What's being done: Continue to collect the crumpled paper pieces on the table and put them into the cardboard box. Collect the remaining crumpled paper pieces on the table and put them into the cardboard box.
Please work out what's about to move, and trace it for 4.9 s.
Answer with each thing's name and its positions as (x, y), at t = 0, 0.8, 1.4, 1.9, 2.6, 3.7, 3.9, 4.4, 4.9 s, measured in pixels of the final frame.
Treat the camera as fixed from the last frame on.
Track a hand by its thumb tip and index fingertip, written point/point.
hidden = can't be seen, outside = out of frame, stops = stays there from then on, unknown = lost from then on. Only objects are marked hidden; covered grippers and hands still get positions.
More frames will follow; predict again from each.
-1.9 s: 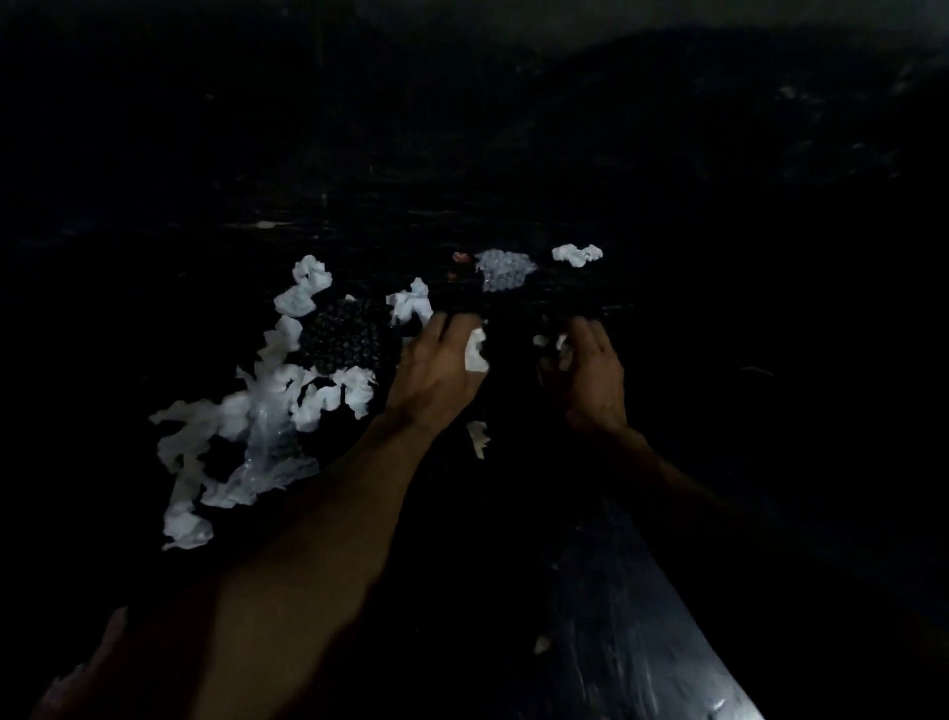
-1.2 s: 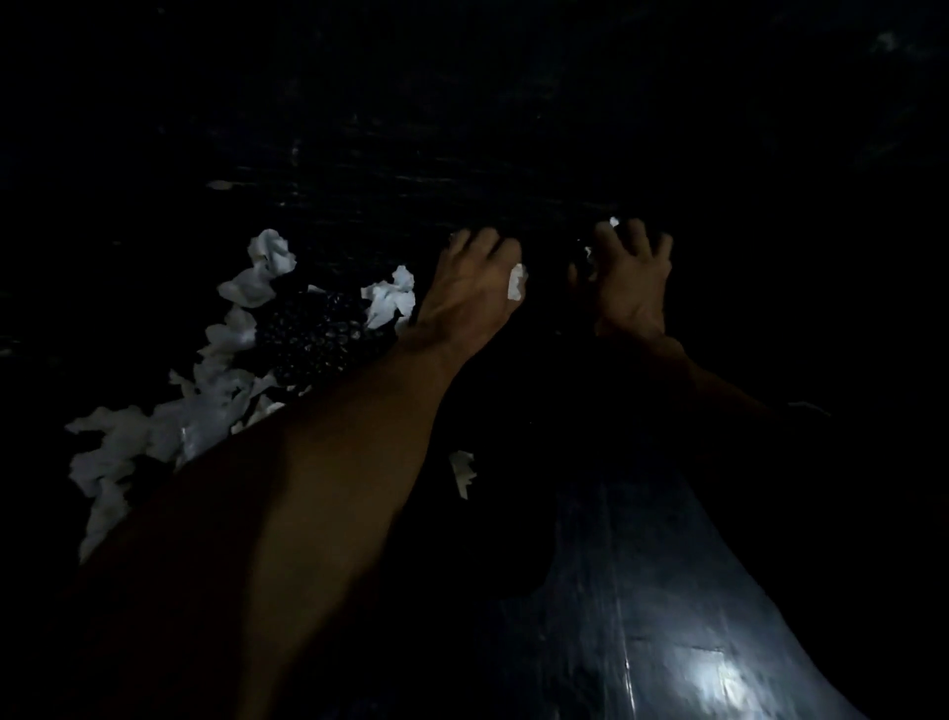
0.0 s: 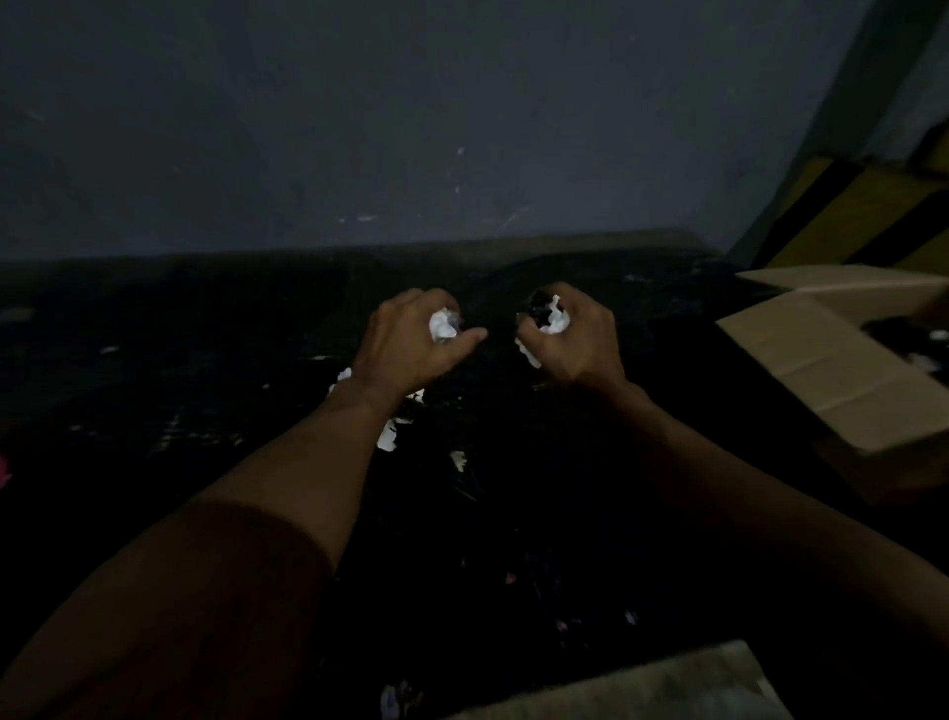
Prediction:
handful of crumpled white paper: (443, 324) (946, 299) outside outside hidden hidden hidden hidden hidden
handful of white paper and black scraps: (546, 316) outside outside outside hidden hidden hidden hidden hidden
crumpled white paper with clear plastic: (344, 426) (344, 426) (344, 426) (344, 426) (344, 426) (344, 426) (344, 426) (344, 426) (312, 442)
left hand: (482, 332)/(454, 318) outside outside outside outside (803, 531)/(735, 501) (688, 588)/(616, 561) (395, 482)/(339, 466) (367, 432)/(310, 414)
right hand: (522, 316)/(530, 319) outside outside outside outside (813, 446)/(774, 414) (704, 494)/(673, 457) (453, 419)/(451, 403) (377, 414)/(372, 384)

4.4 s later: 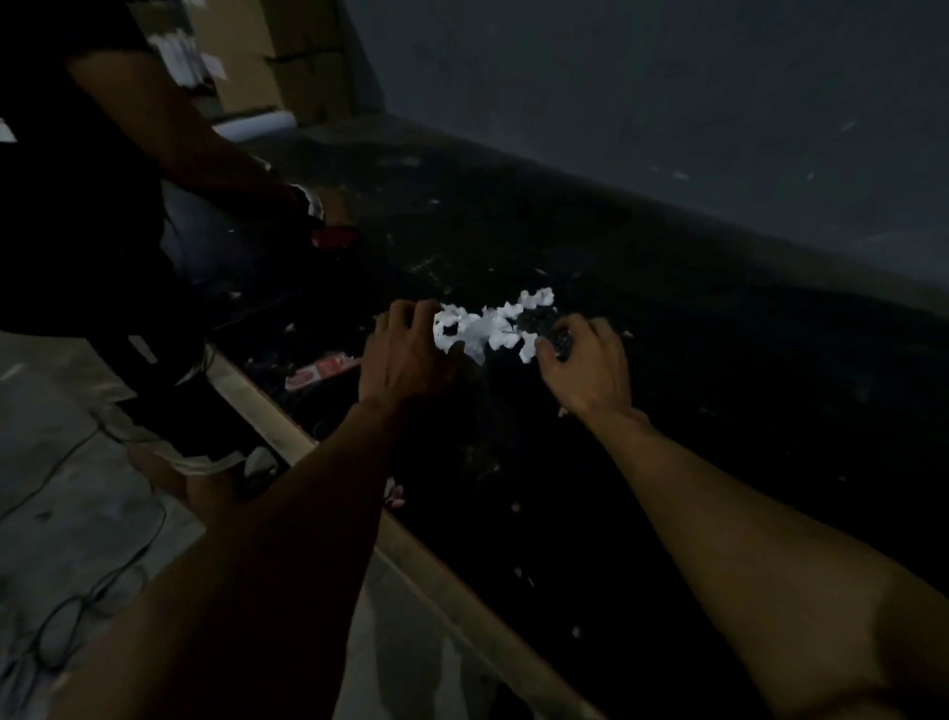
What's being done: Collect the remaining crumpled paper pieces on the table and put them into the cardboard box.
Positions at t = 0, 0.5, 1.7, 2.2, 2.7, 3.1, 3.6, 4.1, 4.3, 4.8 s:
crumpled white paper with clear plastic: (469, 330) (468, 303) (467, 271) (461, 284) (456, 295) (485, 334) (494, 345) (509, 316) (507, 304) (506, 299)
crumpled paper with black bubble wrap: (540, 319) (539, 319) (551, 301) (539, 302) (540, 312) (551, 326) (560, 341) (579, 335) (571, 332) (554, 327)
left hand: (458, 345)/(434, 308) (508, 331)/(482, 294) (479, 280)/(465, 289) unknown
right hand: (539, 339)/(555, 332) (526, 325)/(543, 303) (541, 296)/(548, 286) (529, 294)/(538, 289) (534, 301)/(535, 298) (539, 306)/(540, 327) (525, 330)/(555, 324) (522, 335)/(528, 331) (526, 338)/(524, 339) (556, 318)/(542, 303)

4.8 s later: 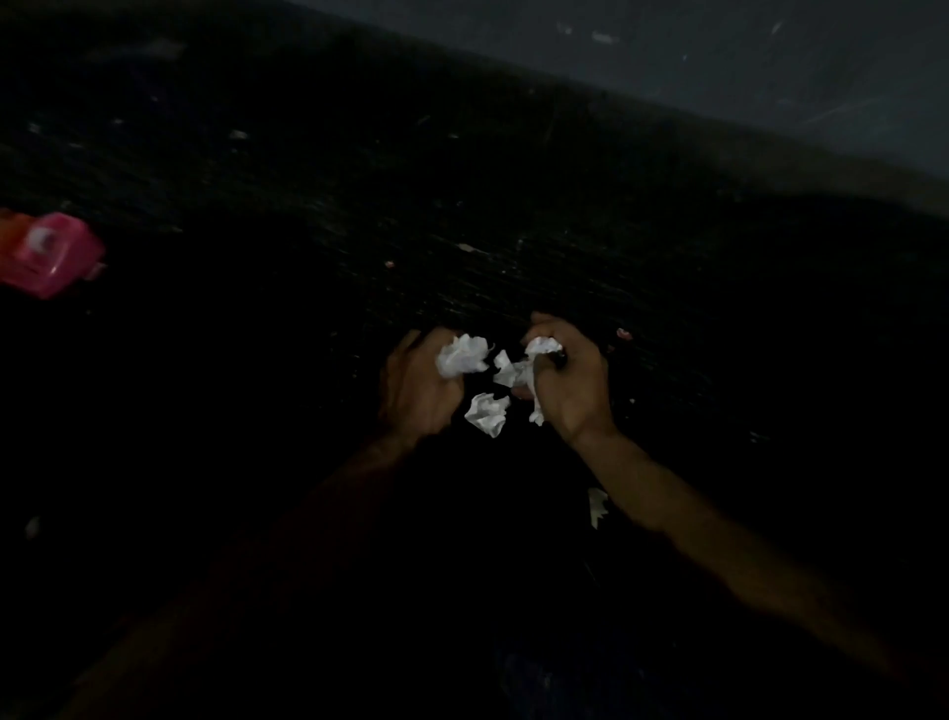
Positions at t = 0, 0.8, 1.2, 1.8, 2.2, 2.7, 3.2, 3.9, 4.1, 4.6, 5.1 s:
crumpled white paper with clear plastic: (461, 355) (523, 428) (535, 445) (476, 494) (477, 486) (468, 503) (480, 491) outside hidden hidden hidden
crumpled paper with black bubble wrap: (535, 362) (598, 409) (610, 432) (539, 501) (561, 493) (583, 500) (610, 498) hidden hidden hidden hidden
left hand: (453, 373)/(455, 344) (535, 455)/(538, 385) (549, 460)/(526, 439) (504, 505)/(486, 460) (494, 478)/(482, 466) (504, 519)/(466, 500) (505, 511)/(488, 478) unknown
right hand: (546, 361)/(522, 346) (607, 397)/(589, 390) (612, 426)/(600, 421) (543, 513)/(554, 479) (558, 521)/(539, 496) (567, 532)/(563, 518) (577, 504)/(589, 483) outside unknown

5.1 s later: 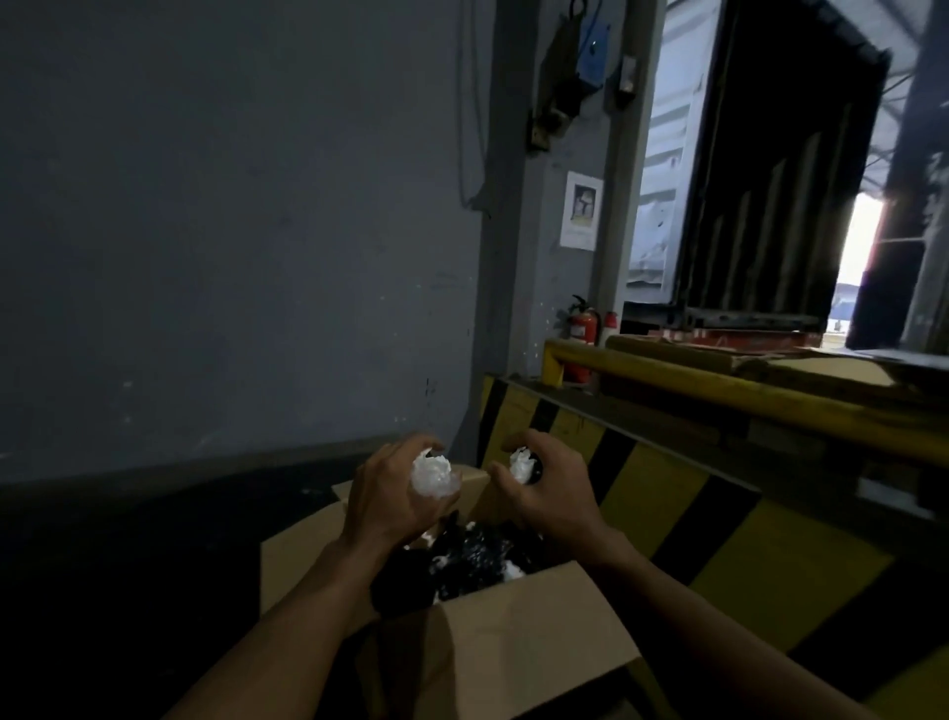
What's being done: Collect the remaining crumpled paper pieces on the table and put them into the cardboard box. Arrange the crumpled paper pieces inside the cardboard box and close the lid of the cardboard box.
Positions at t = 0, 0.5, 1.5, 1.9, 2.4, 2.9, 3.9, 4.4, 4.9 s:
crumpled white paper with clear plastic: (433, 474) (445, 463) (415, 499) (417, 549) stops
crumpled paper with black bubble wrap: (523, 465) (520, 455) (480, 568) stops
left hand: (456, 480)/(443, 453) (468, 468)/(456, 446) (455, 487)/(427, 485) (421, 484)/(413, 469) (428, 496)/(414, 476) (428, 539)/(416, 513) (458, 543)/(438, 507) (434, 537)/(418, 507) (425, 567)/(400, 547)
right hand: (492, 463)/(504, 451) (498, 453)/(506, 449) (476, 490)/(460, 473) (484, 483)/(472, 469) (469, 490)/(469, 482) (443, 535)/(444, 509) (457, 535)/(458, 518) (453, 534)/(454, 506) (440, 553)/(430, 542)

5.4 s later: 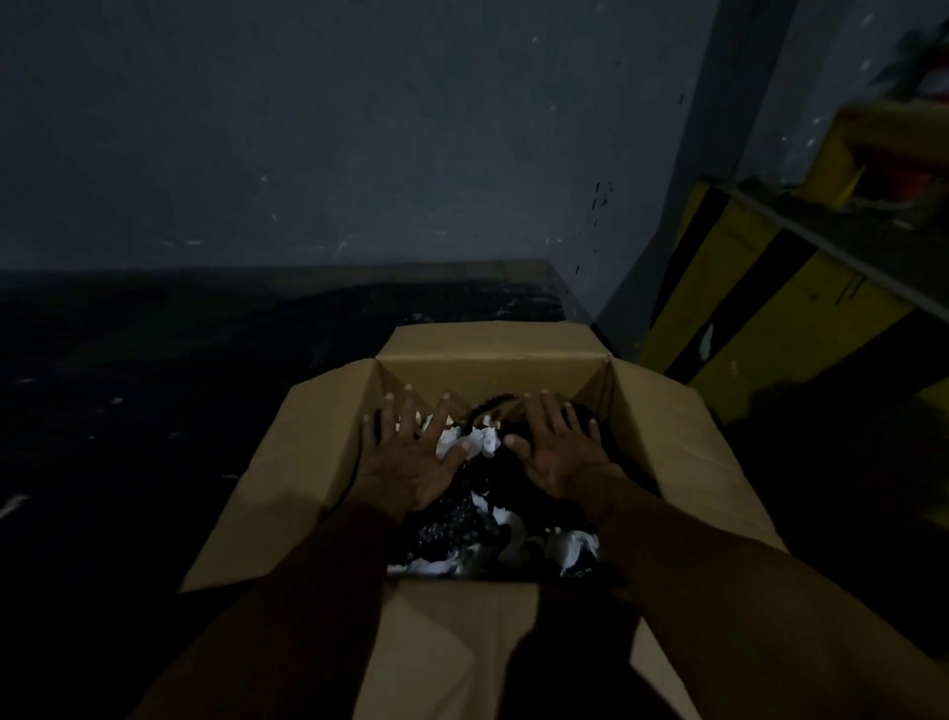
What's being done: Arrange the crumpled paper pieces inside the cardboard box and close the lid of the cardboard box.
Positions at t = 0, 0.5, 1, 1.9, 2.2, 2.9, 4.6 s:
cardboard box: (497, 497) (497, 497) (497, 497) (469, 500) (469, 502) (481, 503) (502, 449)
left hand: (469, 439)/(444, 390) (478, 505)/(449, 437) (499, 667)/(510, 583) (464, 661)/(505, 563) (388, 590)/(314, 535) (325, 571)/(329, 546) (429, 382)/(393, 389)
right hand: (510, 432)/(526, 395) (544, 477)/(573, 431) (641, 611)/(663, 571) (561, 531)/(593, 486) (506, 631)/(564, 518) (495, 654)/(559, 527) (561, 344)/(563, 364)

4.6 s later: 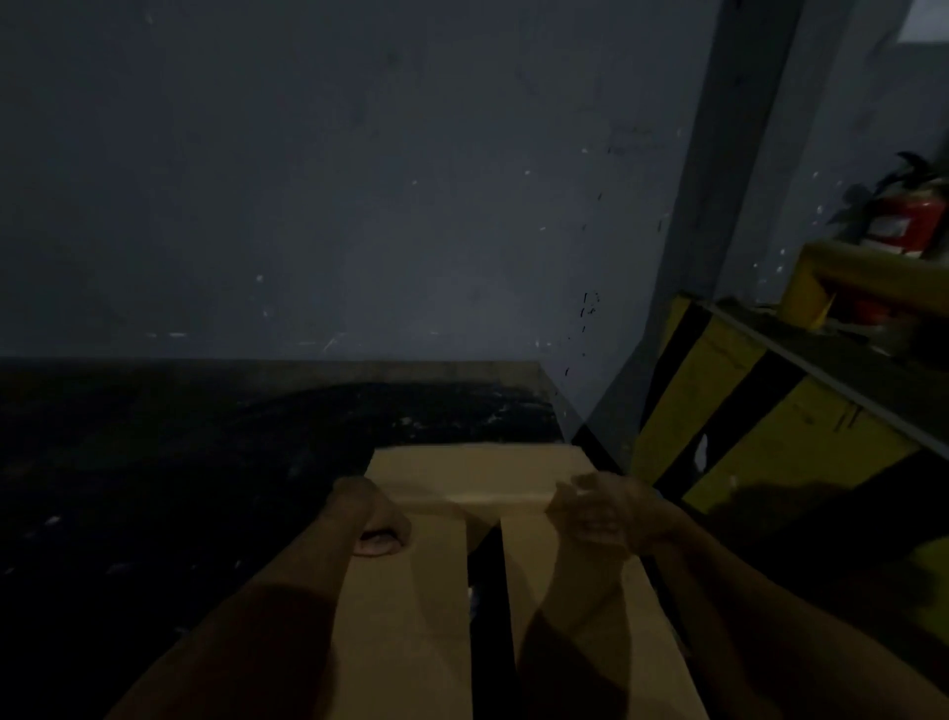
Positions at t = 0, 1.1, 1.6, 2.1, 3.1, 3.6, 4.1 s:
cardboard box: (497, 586) (497, 665) (500, 677) outside outside outside (502, 698)
left hand: (423, 526)/(379, 528) (345, 537)/(327, 524) (387, 560)/(392, 536) outside/(437, 671) outside (445, 634)/(448, 541) (455, 605)/(449, 556)
right hand: (570, 485)/(571, 504) (602, 512)/(621, 518) (580, 563)/(577, 550) outside/(545, 695) outside (564, 659)/(571, 536) (548, 613)/(550, 562)

